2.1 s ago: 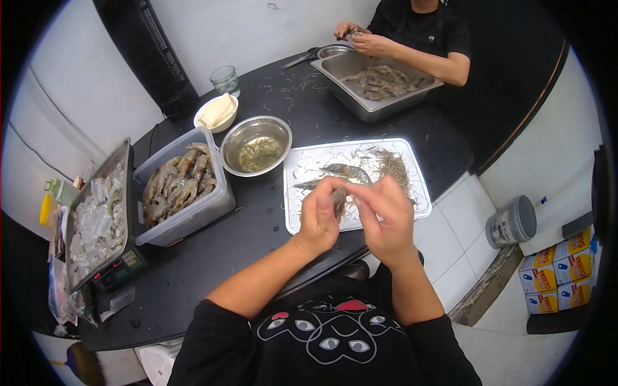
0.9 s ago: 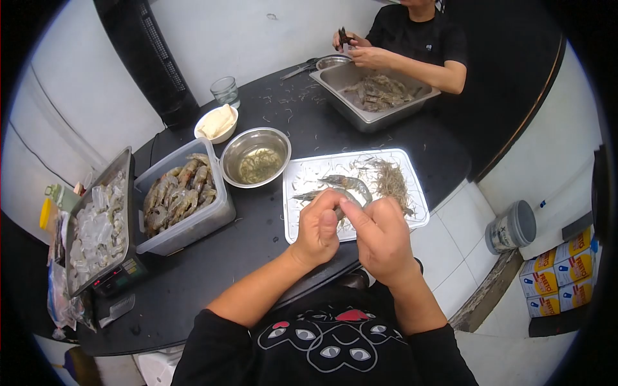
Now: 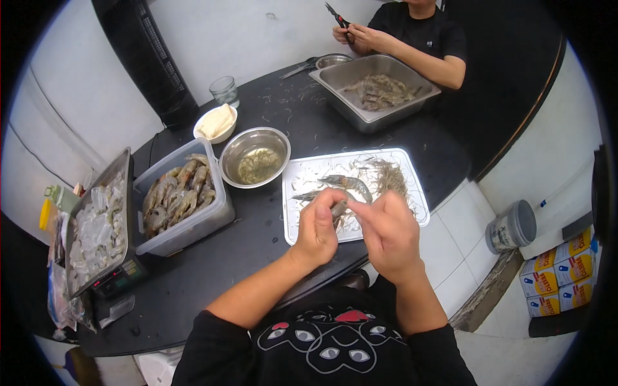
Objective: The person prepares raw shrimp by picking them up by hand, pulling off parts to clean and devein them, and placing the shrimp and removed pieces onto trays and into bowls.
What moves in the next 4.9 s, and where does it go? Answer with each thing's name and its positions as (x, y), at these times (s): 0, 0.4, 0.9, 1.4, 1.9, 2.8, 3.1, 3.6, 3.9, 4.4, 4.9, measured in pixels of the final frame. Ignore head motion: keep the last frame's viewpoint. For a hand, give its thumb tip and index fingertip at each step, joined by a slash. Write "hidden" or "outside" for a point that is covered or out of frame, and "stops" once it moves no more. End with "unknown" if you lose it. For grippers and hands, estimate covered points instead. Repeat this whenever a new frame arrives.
raw grey shrimp: (339, 208) (340, 209) (341, 205) (342, 205) (339, 204) (339, 202) (340, 201) (338, 210) (333, 210) (335, 217) (336, 224)
left hand: (322, 207)/(345, 204) (327, 204)/(343, 204) (326, 197)/(342, 202) (328, 196)/(345, 203) (331, 196)/(342, 199) (327, 186)/(344, 198) (328, 185)/(347, 198) (322, 183)/(354, 211) (309, 179)/(351, 221) (314, 191)/(353, 219) (319, 204)/(354, 225)
right hand: (364, 220)/(355, 203) (366, 232)/(353, 214) (365, 230)/(354, 211) (363, 228)/(352, 208) (354, 219)/(347, 198) (350, 198)/(344, 185) (353, 196)/(347, 186) (368, 192)/(363, 182) (365, 199)/(358, 191) (347, 225)/(344, 205) (346, 225)/(343, 218)

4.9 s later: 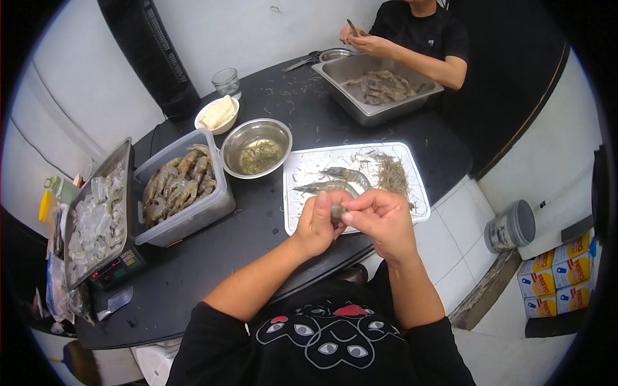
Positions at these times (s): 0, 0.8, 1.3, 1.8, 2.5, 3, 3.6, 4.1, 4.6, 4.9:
raw grey shrimp: (350, 175) (350, 175) (350, 175) (350, 175) (350, 175) (357, 156) (333, 171) (324, 180) (323, 189) (319, 192)
left hand: (320, 192)/(355, 215) (222, 167)/(225, 172) (176, 178)/(159, 166) (171, 167)/(167, 158) (327, 174)/(325, 165) (351, 163)/(349, 151) (344, 178)/(325, 169) (344, 182)/(343, 173) (304, 197)/(335, 186) (300, 198)/(331, 187)
right hand: (347, 215)/(345, 207) (323, 163)/(323, 164) (275, 123)/(279, 123) (271, 134)/(261, 131) (400, 183)/(396, 176) (394, 181)/(389, 178) (362, 180)/(358, 173) (356, 188)/(353, 182) (352, 209)/(342, 191) (349, 216)/(336, 193)

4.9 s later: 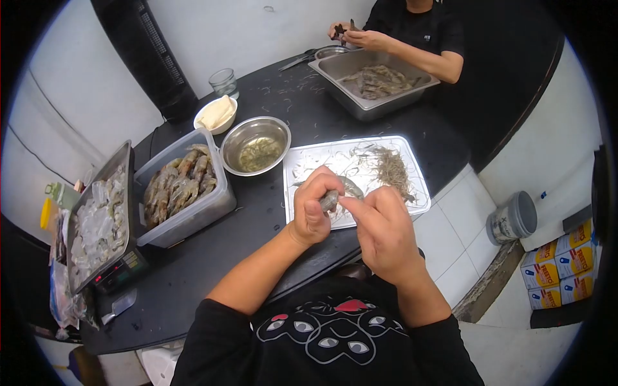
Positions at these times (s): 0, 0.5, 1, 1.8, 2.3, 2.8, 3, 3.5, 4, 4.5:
raw grey shrimp: (329, 200) (331, 201) (332, 198) (337, 185) (333, 184) (334, 185) (332, 183) (321, 174) (155, 177) hidden
left hand: (311, 208)/(340, 193) (316, 206)/(340, 195) (323, 202)/(340, 189) (332, 177)/(339, 177) (319, 176)/(339, 181) (306, 171)/(346, 181) (307, 168)/(346, 180) (307, 159)/(332, 170) (165, 163)/(161, 170) (167, 176)/(155, 168)
right hand: (361, 223)/(348, 200) (361, 224)/(348, 203) (354, 216)/(344, 192) (350, 190)/(343, 173) (348, 185)/(341, 173) (353, 180)/(344, 171) (360, 173)/(351, 165) (375, 134)/(363, 125) (273, 119)/(267, 119) (264, 145)/(265, 143)

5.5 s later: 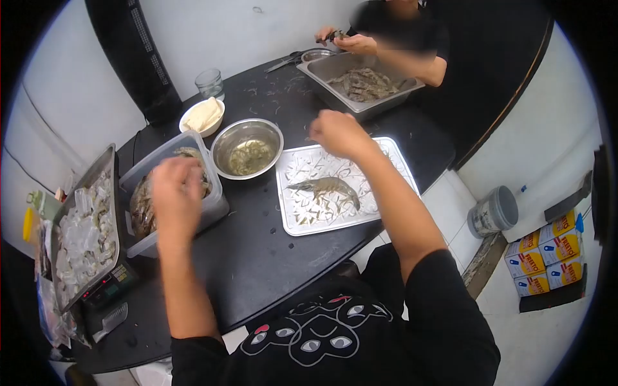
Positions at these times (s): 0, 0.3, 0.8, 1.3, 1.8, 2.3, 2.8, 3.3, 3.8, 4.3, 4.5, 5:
raw grey shrimp: (329, 184) (329, 184) (330, 185) (333, 173) (312, 156) (311, 155) (255, 144) (313, 154) (325, 163) (319, 169) (322, 178) (334, 193)
left hand: (195, 172)/(193, 163) (313, 185)/(315, 182) (323, 194)/(318, 185) (333, 182)/(327, 173) (304, 146)/(312, 154) (297, 139)/(314, 154) (229, 134)/(263, 132) (290, 148)/(321, 164) (340, 175)/(334, 142) (287, 149)/(342, 157) (293, 156)/(347, 170) (324, 206)/(351, 184)
right hand: (320, 136)/(317, 137) (370, 171)/(367, 171) (342, 184)/(339, 169) (346, 167)/(347, 166) (386, 158)/(387, 157) (338, 178)/(334, 171) (381, 171)/(373, 159) (352, 149)/(348, 128) (349, 162)/(346, 149) (372, 171)/(369, 163) (368, 186)/(362, 173) (369, 205)/(359, 187)

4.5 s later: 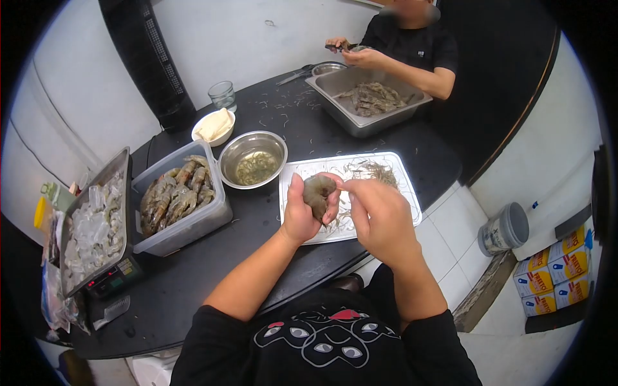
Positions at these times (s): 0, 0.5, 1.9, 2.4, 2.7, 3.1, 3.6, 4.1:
raw grey shrimp: (317, 191) (323, 207) (319, 208) (328, 209) (328, 206) (327, 207) (330, 207) (332, 203)
left hand: (285, 170)/(339, 184) (305, 219)/(341, 199) (301, 221)/(330, 196) (324, 231)/(338, 192) (307, 208)/(344, 192) (297, 192)/(349, 196) (305, 193)/(348, 195) (306, 183)/(346, 188)
right hand: (355, 201)/(348, 188) (353, 219)/(342, 202) (338, 211)/(326, 191) (340, 203)/(333, 187) (346, 195)/(339, 185) (355, 206)/(341, 190) (354, 212)/(344, 190) (347, 201)/(342, 181)

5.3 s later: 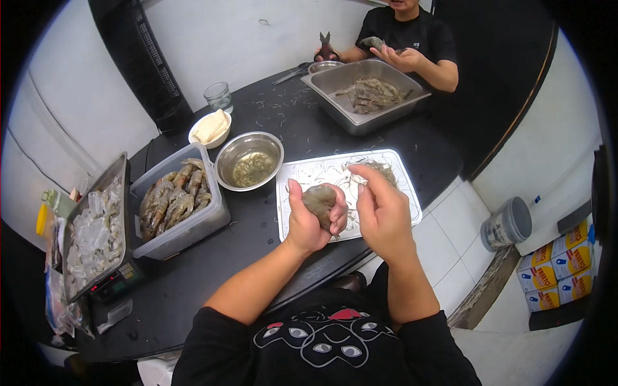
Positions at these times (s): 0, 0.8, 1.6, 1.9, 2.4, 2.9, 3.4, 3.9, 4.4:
raw grey shrimp: (319, 201) (332, 203) (179, 157) (199, 151) (265, 167) (276, 167) (164, 156) (170, 149) (251, 162)
left hand: (284, 177)/(337, 206) (318, 184)/(343, 198) (146, 150)/(193, 144) (165, 138)/(215, 136) (237, 158)/(283, 158) (257, 159)/(286, 160) (133, 153)/(174, 139) (144, 145)/(182, 136) (222, 152)/(266, 153)
right hand: (365, 190)/(356, 173) (357, 213)/(343, 188) (262, 159)/(263, 159) (258, 157)/(258, 156) (309, 181)/(288, 161) (310, 179)/(299, 164) (260, 148)/(255, 145) (256, 161)/(260, 161) (291, 168)/(270, 148)

